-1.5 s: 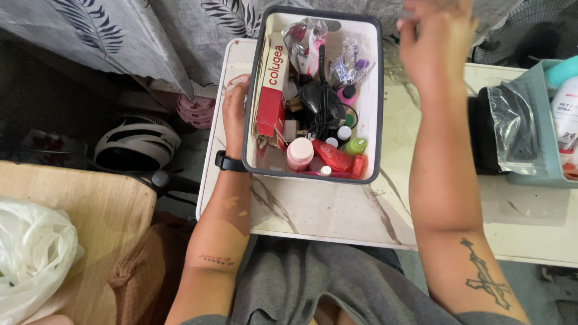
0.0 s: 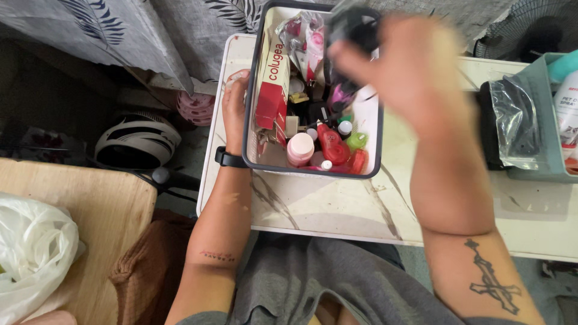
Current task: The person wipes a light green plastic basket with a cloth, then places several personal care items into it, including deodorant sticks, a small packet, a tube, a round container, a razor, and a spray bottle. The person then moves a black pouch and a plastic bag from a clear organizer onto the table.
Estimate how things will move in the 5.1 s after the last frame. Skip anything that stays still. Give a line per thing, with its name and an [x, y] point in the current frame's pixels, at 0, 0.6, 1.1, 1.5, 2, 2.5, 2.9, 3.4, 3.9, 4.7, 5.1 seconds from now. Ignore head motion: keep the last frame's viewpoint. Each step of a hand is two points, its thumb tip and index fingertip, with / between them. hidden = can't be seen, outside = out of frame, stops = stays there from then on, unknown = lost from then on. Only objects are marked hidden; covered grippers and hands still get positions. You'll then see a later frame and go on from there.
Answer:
black corded computer mouse: [354, 32] [416, 77] [405, 89] [402, 93] [407, 88] stops
red correction tape dispenser: [331, 144] [331, 144] [331, 144] [331, 144] [334, 146] [364, 92] [366, 98] [386, 71] [379, 126] hidden hidden
crumpled beige cloth: hidden hidden hidden hidden hidden hidden hidden hidden [231, 95] [322, 112] [308, 107]
left hand: [241, 79]/[249, 74] [242, 81]/[249, 75] [251, 87]/[253, 77] [247, 83]/[252, 76] [243, 81]/[252, 74] [241, 79]/[252, 72] [240, 79]/[251, 73] [236, 76]/[246, 72] [262, 95]/[252, 84] [322, 119]/[319, 100] [314, 106]/[307, 96]
right hand: [340, 55]/[384, 54] [408, 70]/[446, 72] [391, 86]/[431, 84] [391, 78]/[433, 80] [328, 136]/[356, 121] [366, 100]/[381, 88] [368, 102]/[381, 84] [376, 80]/[400, 65] [380, 113]/[389, 108] [353, 154]/[348, 136] [340, 165]/[323, 155]

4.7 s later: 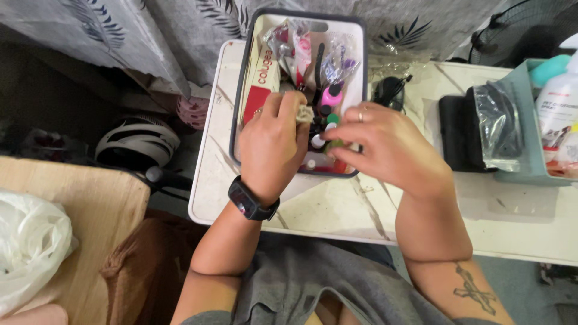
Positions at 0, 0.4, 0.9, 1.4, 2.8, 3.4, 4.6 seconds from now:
white storage bin with gray rim: [301, 92] [297, 93] [296, 96] [295, 97] [287, 59] [283, 50] [283, 50]
crumpled beige cloth: [304, 114] [291, 109] [290, 110] [284, 110] [280, 71] hidden hidden
left hand: [304, 120]/[301, 102] [296, 108]/[289, 98] [296, 108]/[288, 99] [294, 107]/[285, 98] [284, 71]/[275, 63] [326, 88]/[339, 57] [336, 102]/[347, 56]
right hand: [334, 153]/[329, 136] [324, 164]/[308, 155] [320, 167]/[308, 159] [325, 154]/[312, 143] [296, 114]/[297, 104] [341, 108]/[357, 62] [345, 108]/[361, 73]

